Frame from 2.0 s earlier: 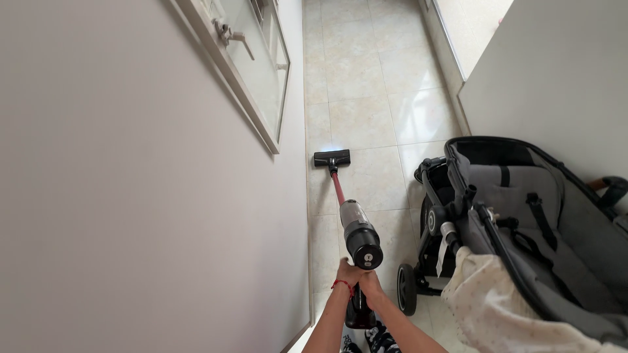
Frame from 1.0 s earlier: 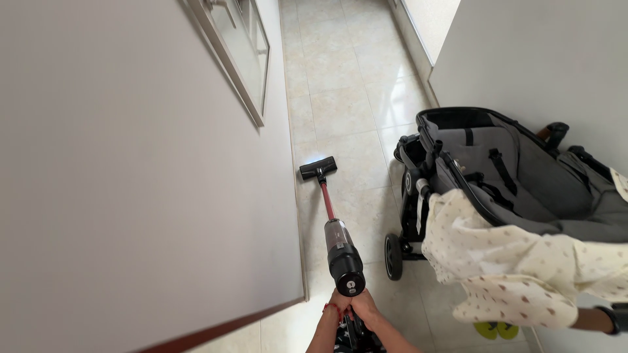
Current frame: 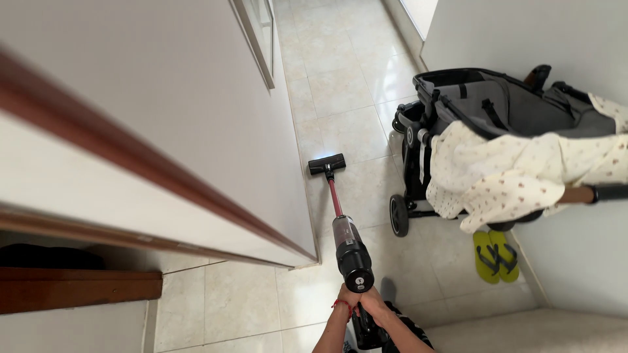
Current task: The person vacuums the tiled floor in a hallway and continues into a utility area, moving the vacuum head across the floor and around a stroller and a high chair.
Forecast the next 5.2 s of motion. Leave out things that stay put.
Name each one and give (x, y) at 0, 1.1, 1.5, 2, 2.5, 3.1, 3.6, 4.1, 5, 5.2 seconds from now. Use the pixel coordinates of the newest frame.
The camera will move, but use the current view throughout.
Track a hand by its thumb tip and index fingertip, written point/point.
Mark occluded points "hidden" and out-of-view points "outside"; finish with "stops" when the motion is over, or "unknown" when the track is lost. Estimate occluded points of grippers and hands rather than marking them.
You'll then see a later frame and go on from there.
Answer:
black and red cordless stick vacuum: (346, 235) (359, 310) (348, 351) outside outside outside outside (348, 351) (368, 241) (365, 215)
left hand: (369, 280)/(364, 284) outside outside outside outside outside outside outside (390, 293)/(382, 294) (384, 264)/(376, 266)
right hand: (353, 295)/(352, 298) outside outside outside outside outside outside outside (371, 298)/(368, 301) (366, 271)/(363, 275)

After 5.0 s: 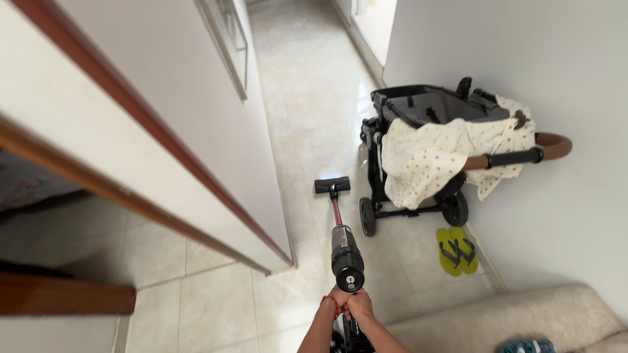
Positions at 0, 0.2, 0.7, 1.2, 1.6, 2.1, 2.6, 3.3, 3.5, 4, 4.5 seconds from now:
black and red cordless stick vacuum: (343, 242) (340, 219) (341, 171) (346, 126) (348, 105) (348, 74) (345, 49) (331, 23) (327, 15) outside outside
left hand: (365, 289)/(358, 292) (359, 262)/(352, 266) (354, 206)/(349, 208) (360, 155)/(356, 162) (358, 134)/(358, 143) (365, 98)/(361, 105) (362, 71)/(359, 80) (345, 45)/(343, 54) (340, 37)/(337, 45) (331, 12)/(330, 19) (326, 3)/(326, 11)
right hand: (348, 297)/(346, 300) (343, 271)/(340, 276) (338, 216)/(336, 221) (347, 159)/(343, 162) (349, 129)/(348, 132) (354, 90)/(353, 91) (354, 58)/(354, 61) (336, 30)/(335, 34) (331, 21)/(330, 24) (322, 2)/(322, 5) outside

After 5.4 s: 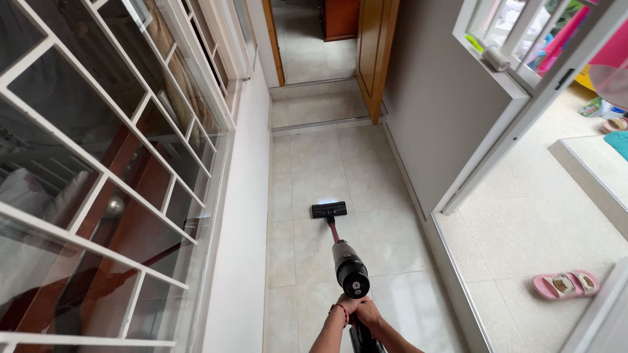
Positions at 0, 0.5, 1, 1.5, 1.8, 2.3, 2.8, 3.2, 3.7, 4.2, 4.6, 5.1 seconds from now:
black and red cordless stick vacuum: (344, 255) (339, 209) (335, 186) (336, 163) (342, 152) (335, 139) (329, 125) (331, 115) (328, 100) (332, 108) (329, 120) (329, 121)
left hand: (370, 297)/(364, 297) (362, 242)/(358, 246) (355, 213)/(351, 217) (354, 192)/(350, 196) (361, 179)/(358, 186) (354, 165)/(350, 171) (345, 151)/(343, 157) (346, 138)/(343, 146) (345, 121)/(342, 127) (348, 131)/(346, 140) (345, 141)/(343, 152) (348, 141)/(347, 151)
right hand: (349, 305)/(350, 312) (343, 250)/(345, 257) (339, 221)/(339, 227) (338, 194)/(339, 199) (345, 181)/(347, 184) (338, 165)/(339, 169) (328, 151)/(329, 154) (330, 138)/(330, 141) (330, 120)/(330, 122) (332, 129)/(332, 132) (331, 144)/(331, 148) (335, 147)/(334, 150)

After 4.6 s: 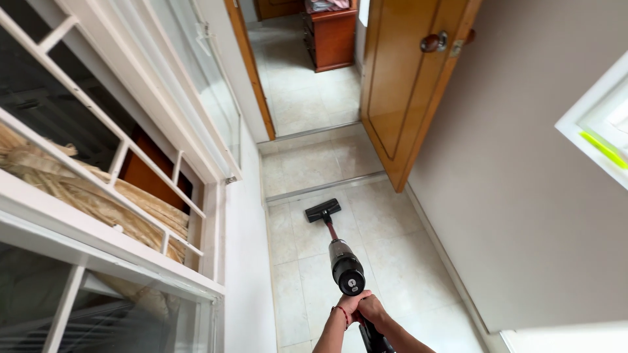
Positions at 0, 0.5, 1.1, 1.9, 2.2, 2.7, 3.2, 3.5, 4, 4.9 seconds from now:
black and red cordless stick vacuum: (341, 253) (343, 261) (373, 295) (414, 324) (433, 331) outside outside outside outside outside
left hand: (370, 290)/(366, 294) (376, 294)/(373, 297) (409, 337)/(405, 337) outside/(415, 350) outside outside outside outside outside outside
right hand: (354, 302)/(356, 310) (361, 310)/(362, 317) (394, 351)/outside outside outside outside outside outside outside outside

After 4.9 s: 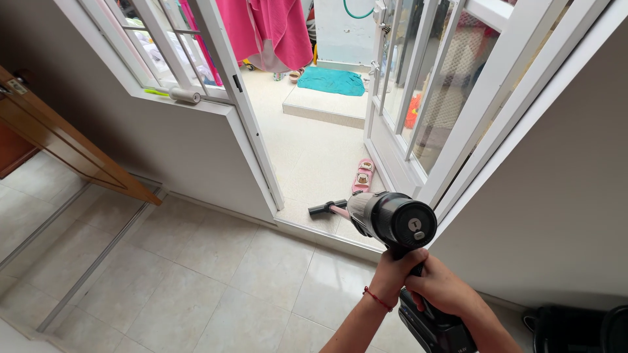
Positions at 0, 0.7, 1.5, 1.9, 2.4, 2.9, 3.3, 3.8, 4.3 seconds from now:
black and red cordless stick vacuum: (371, 213) (359, 220) (339, 204) (335, 181) (338, 160) (322, 146) (309, 124) (293, 92) (278, 88)
left hand: (421, 253)/(421, 252) (401, 263)/(400, 258) (378, 242)/(379, 243) (379, 213)/(378, 213) (374, 187)/(372, 188) (353, 169)/(351, 170) (332, 147)/(333, 148) (315, 106)/(316, 109) (298, 98)/(299, 102)
right hand: (405, 279)/(405, 272) (388, 290)/(387, 281) (363, 258)/(364, 254) (366, 222)/(365, 219) (364, 201)/(363, 199) (343, 183)/(345, 186) (323, 157)/(323, 155) (307, 115)/(308, 118) (290, 107)/(293, 110)

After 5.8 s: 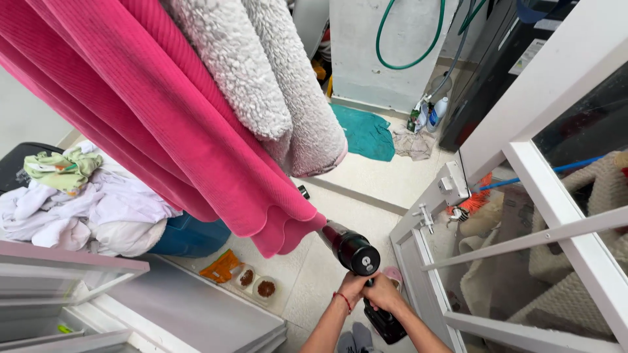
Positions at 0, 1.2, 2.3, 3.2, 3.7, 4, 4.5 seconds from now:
black and red cordless stick vacuum: (338, 238) (396, 293) outside outside outside outside outside
left hand: (375, 271)/(373, 270) (439, 347)/(433, 341) outside outside outside outside outside
right hand: (362, 289)/(366, 294) outside outside outside outside outside outside

